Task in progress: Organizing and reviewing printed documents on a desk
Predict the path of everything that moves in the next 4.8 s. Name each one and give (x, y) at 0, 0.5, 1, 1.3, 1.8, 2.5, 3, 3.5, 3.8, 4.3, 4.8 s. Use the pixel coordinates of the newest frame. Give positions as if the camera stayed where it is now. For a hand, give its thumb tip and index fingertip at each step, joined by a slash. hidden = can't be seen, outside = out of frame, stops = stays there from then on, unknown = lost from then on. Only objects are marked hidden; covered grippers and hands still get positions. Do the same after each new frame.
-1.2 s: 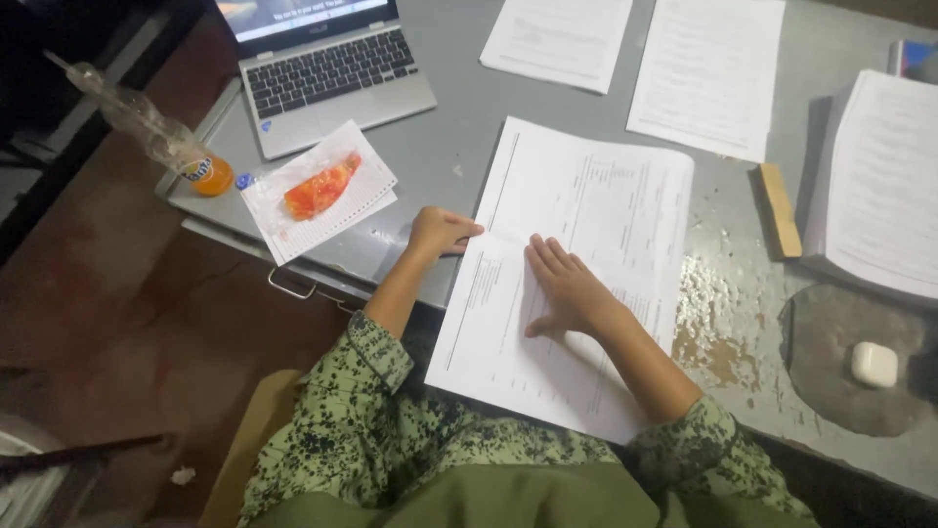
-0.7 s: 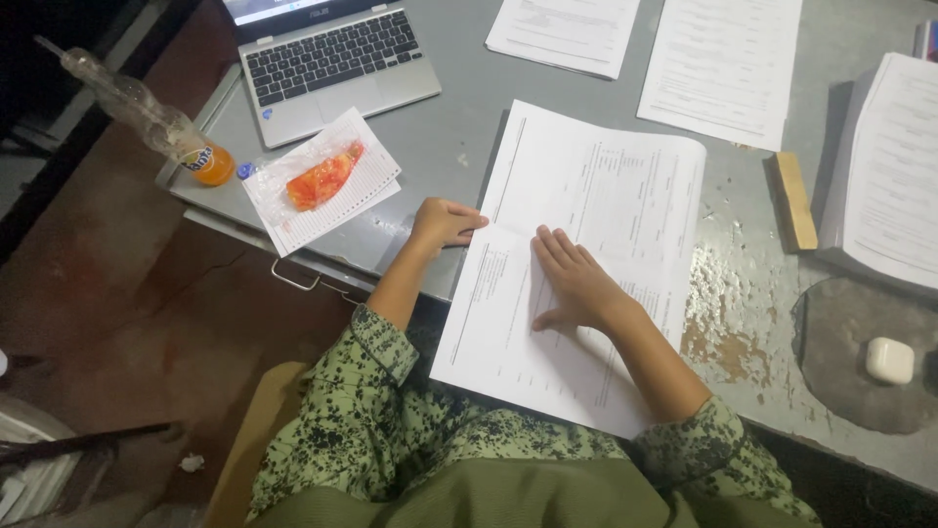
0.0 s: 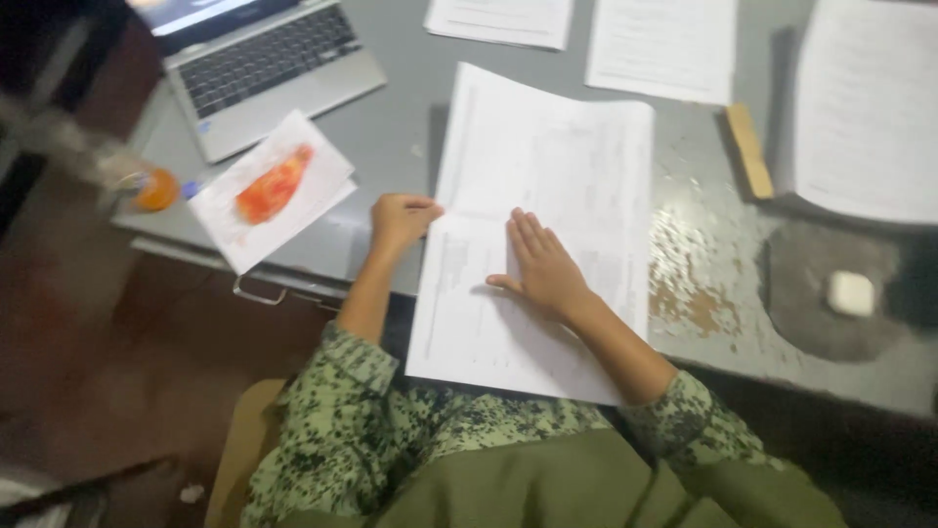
folded printed paper sheet: (535, 235) (530, 240) (515, 185) (500, 176) (501, 178) (502, 176) (493, 176) (488, 197) (495, 231) (502, 232) (499, 222)
left hand: (440, 212)/(430, 203) (435, 211)/(422, 203) (419, 140)/(413, 133) (404, 144)/(394, 137) (409, 151)/(399, 145) (545, 192)/(564, 162) (577, 197)/(569, 172) (594, 232)/(581, 189) (595, 285)/(583, 237) stops
right hand: (488, 287)/(510, 225) (573, 285)/(617, 240) (543, 243)/(596, 200) (538, 218)/(588, 177) (542, 209)/(582, 169) (553, 203)/(573, 167) (555, 252)/(586, 219) (586, 346)/(588, 330) (583, 249)/(638, 194) (620, 137)/(664, 92) (677, 151)/(712, 103)

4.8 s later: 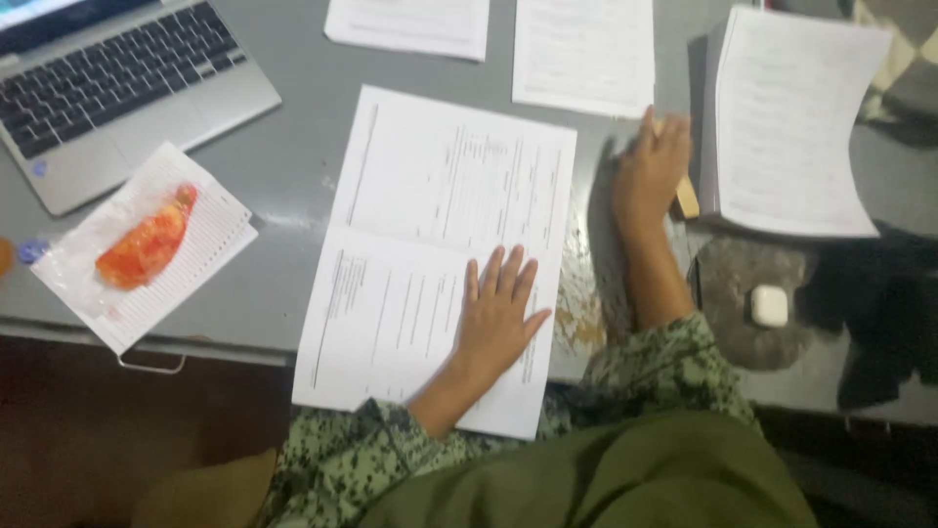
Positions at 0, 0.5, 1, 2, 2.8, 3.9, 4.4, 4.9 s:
folded printed paper sheet: (440, 257) (438, 242) (438, 236) (426, 264) (403, 241) (401, 283) (388, 253) (382, 244)
wooden block: (676, 169) (598, 260) (600, 153) (579, 218) (586, 372) (546, 156) (542, 151) (596, 335)
left hand: (553, 312)/(535, 263) (552, 285)/(533, 236) (552, 285)/(532, 237) (524, 296)/(516, 255) (499, 268)/(495, 231) (500, 307)/(493, 267) (485, 256)/(474, 217) (483, 247)/(470, 210)
right hand: (615, 160)/(646, 113) (573, 267)/(558, 252) (582, 159)/(576, 149) (556, 233)/(552, 212) (545, 376)/(533, 373) (508, 153)/(509, 140) (496, 172)/(481, 156) (550, 358)/(529, 359)

